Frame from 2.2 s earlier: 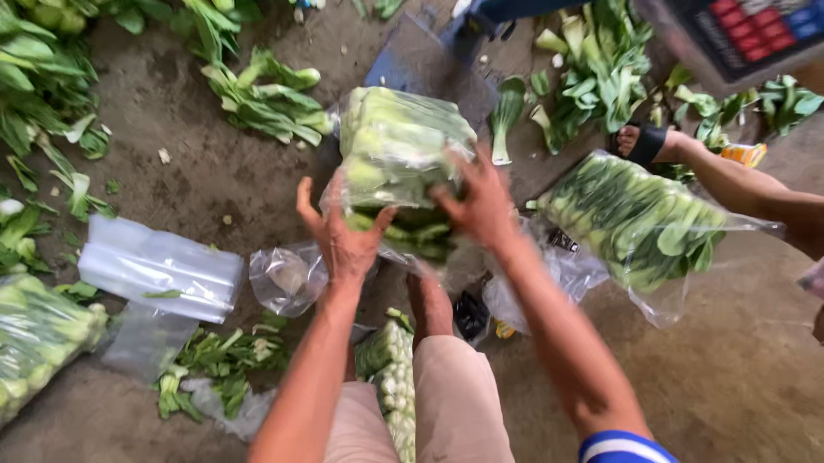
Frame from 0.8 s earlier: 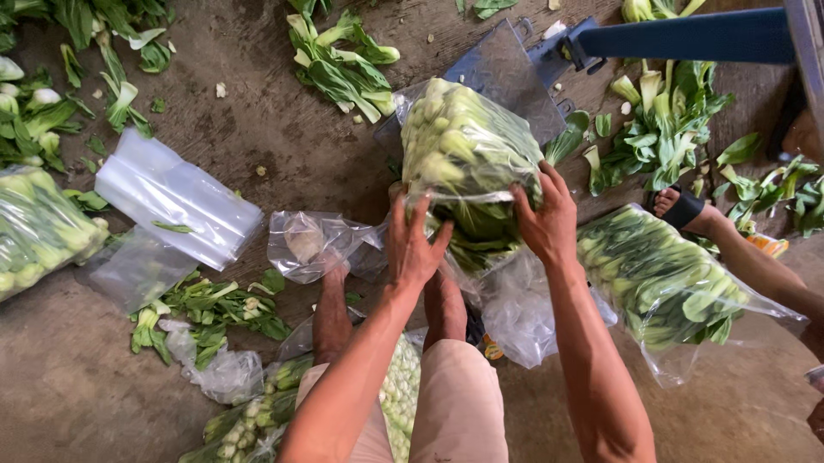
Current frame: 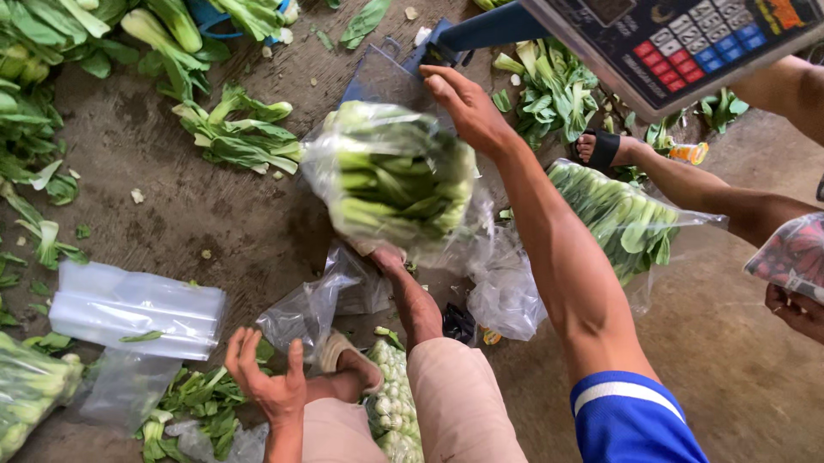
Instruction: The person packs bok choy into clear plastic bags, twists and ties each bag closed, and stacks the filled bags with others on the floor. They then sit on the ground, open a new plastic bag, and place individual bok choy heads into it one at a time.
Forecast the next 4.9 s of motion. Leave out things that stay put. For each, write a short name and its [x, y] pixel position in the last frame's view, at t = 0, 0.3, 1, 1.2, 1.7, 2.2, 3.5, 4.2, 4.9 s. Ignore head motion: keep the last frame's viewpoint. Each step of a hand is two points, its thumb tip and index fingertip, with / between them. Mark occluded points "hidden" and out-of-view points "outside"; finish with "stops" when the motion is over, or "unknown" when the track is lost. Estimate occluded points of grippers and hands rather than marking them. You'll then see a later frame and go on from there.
clear plastic bag filled with bok choy: [394, 177] [388, 178] [355, 168] [352, 184] [353, 189] [367, 187] [359, 189] [331, 196] [202, 288]
handful of bok choy: hidden hidden hidden hidden [403, 291] [514, 231] hidden hidden hidden
left hand: [298, 343]/[254, 335] [376, 281]/[323, 258] [327, 254]/[332, 255] [329, 287]/[335, 293] [326, 286]/[330, 287] [315, 324]/[312, 309] [337, 258]/[320, 256] [358, 287]/[363, 291] [213, 320]/[225, 317]
right hand: [429, 84]/[420, 73] [407, 127]/[408, 113] [358, 195]/[366, 140] [344, 235]/[347, 185] [403, 317]/[398, 265] [547, 198]/[522, 166] [330, 131]/[305, 105] [387, 179]/[406, 181] [265, 291]/[278, 294]

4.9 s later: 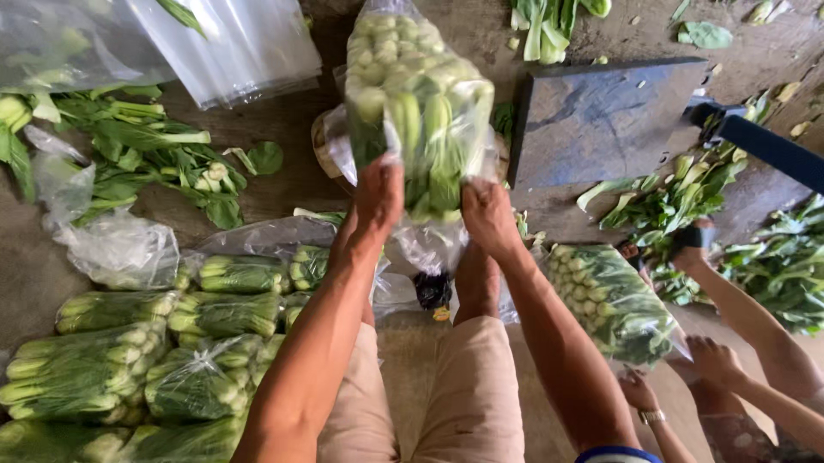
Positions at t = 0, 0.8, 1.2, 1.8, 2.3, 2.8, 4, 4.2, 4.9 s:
clear plastic bag filled with bok choy: [416, 116] [394, 123] [398, 118] [418, 120] [416, 133] [433, 105] [454, 110] [456, 107] [463, 106]
left hand: [405, 160]/[404, 165] [292, 197]/[270, 226] [290, 230]/[280, 238] [363, 199]/[359, 199] [434, 227]/[405, 210] [465, 213]/[453, 209] [443, 181]/[444, 178] [458, 171]/[465, 166] [444, 171]/[439, 179]
right hand: [476, 188]/[476, 200] [559, 230]/[545, 232] [474, 229]/[487, 174] [486, 209]/[511, 167] [463, 225]/[460, 225] [429, 218]/[427, 225] [435, 215]/[442, 177] [440, 214]/[455, 173] [477, 202]/[475, 193]

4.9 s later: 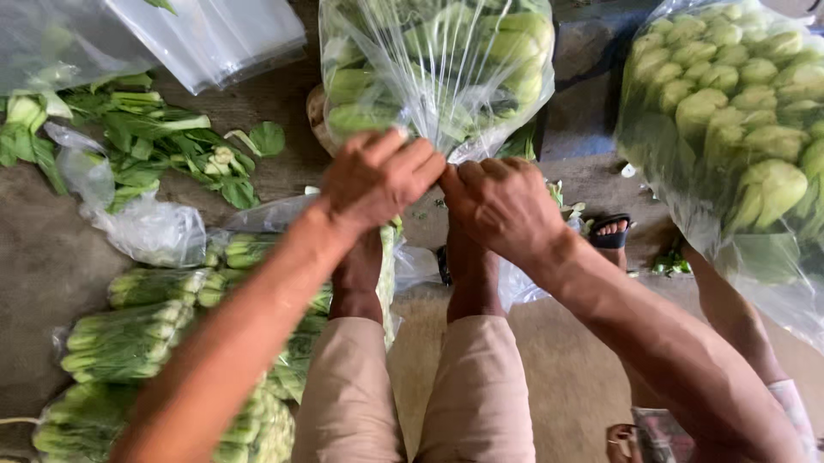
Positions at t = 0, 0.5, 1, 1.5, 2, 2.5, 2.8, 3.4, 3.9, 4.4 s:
clear plastic bag filled with bok choy: [435, 71] [437, 65] [433, 67] [440, 69] [444, 56] [451, 69] [429, 88] [387, 77] [386, 80] [386, 91]
left hand: [417, 155]/[409, 167] [418, 152]/[420, 153] [423, 136]/[427, 126] [418, 131]/[426, 120] [419, 103]/[396, 75] [345, 131]/[337, 116] [331, 210]/[321, 219] [381, 138]/[372, 160] [387, 166]/[381, 182] [391, 162]/[407, 166]
right hand: [459, 192]/[456, 181] [450, 180]/[437, 137] [424, 178]/[429, 141] [441, 164]/[451, 157] [490, 114]/[520, 89] [542, 150]/[558, 140] [553, 168]/[525, 185] [403, 200]/[394, 186] [386, 178]/[406, 148] [417, 180]/[410, 198]

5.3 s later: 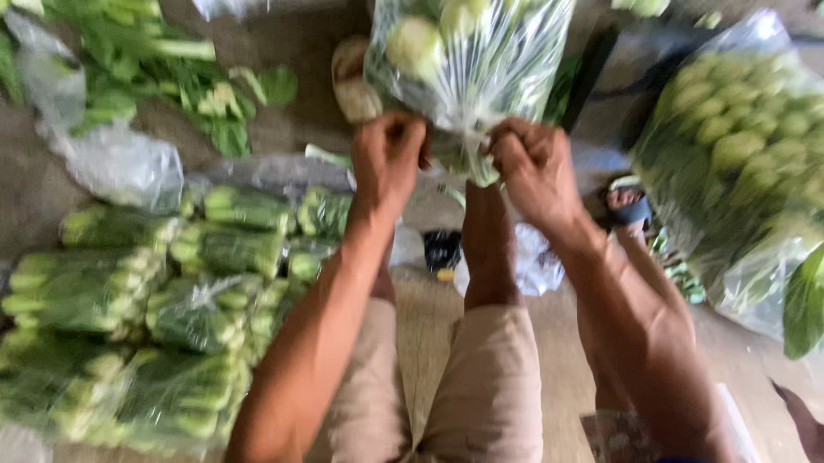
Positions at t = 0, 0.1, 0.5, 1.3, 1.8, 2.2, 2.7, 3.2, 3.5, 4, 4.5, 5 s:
clear plastic bag filled with bok choy: [470, 64] [471, 64] [462, 70] [458, 64] [456, 35] outside outside [457, 1] [452, 3] outside [461, 18] outside
left hand: [419, 123]/[424, 130] [425, 133]/[432, 115] [444, 155]/[454, 163] [454, 135]/[442, 116] [435, 103]/[424, 90] [508, 64]/outside [478, 135]/[464, 75] [515, 126]/[499, 68] [512, 135]/[496, 74] [499, 146]/[489, 88] [500, 148]/[485, 90] [481, 144]/[462, 90]
right hand: [506, 140]/[484, 148] [499, 152]/[479, 149] [458, 175]/[461, 137] [464, 148]/[463, 127] [477, 155]/[484, 146] outside [470, 49]/[438, 11] outside outside outside outside outside

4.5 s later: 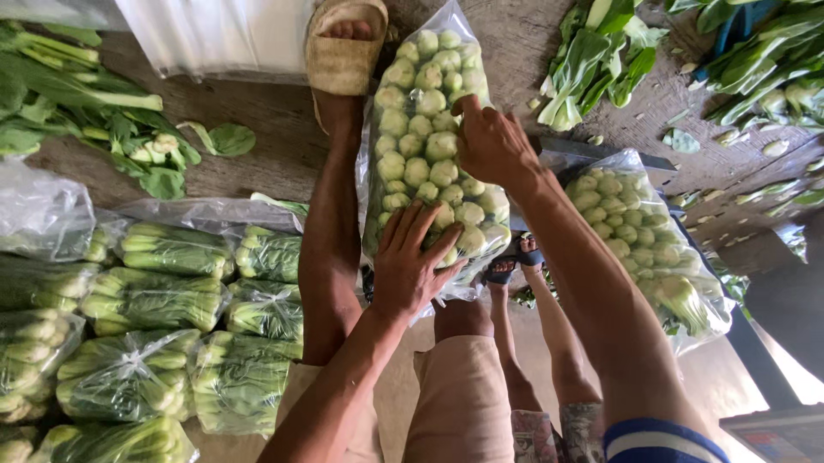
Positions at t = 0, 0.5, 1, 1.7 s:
clear plastic bag filled with bok choy: [435, 154] [431, 147] [425, 153] [438, 174]
left hand: [462, 263]/[456, 226] [448, 257]/[438, 221] [466, 212]/[442, 154] [395, 192]/[399, 166]
right hand: [463, 135]/[463, 111] [530, 160]/[536, 135] [443, 229]/[452, 199] [409, 206]/[424, 185]

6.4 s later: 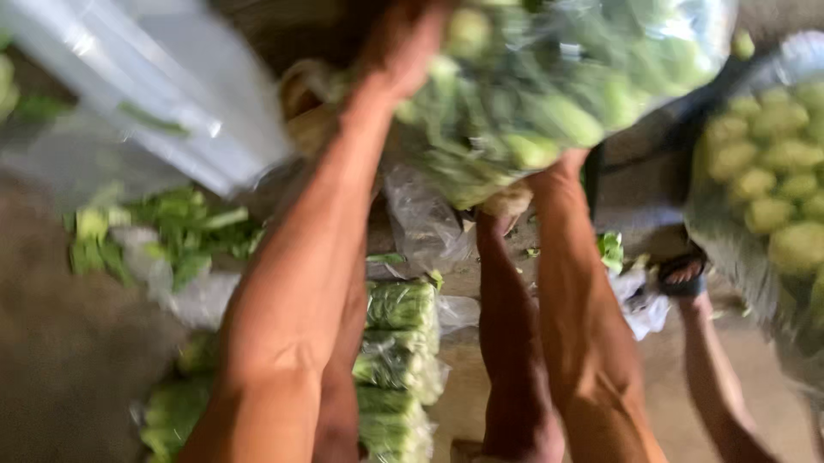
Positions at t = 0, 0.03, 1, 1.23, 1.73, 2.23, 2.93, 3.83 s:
clear plastic bag filled with bok choy: [547, 84] [552, 82] outside [370, 439] [353, 432] hidden hidden hidden
left hand: outside outside outside outside outside/[420, 437] outside/[405, 457] outside outside
right hand: [608, 88]/[574, 72] [605, 81]/[570, 67] outside outside outside outside outside outside

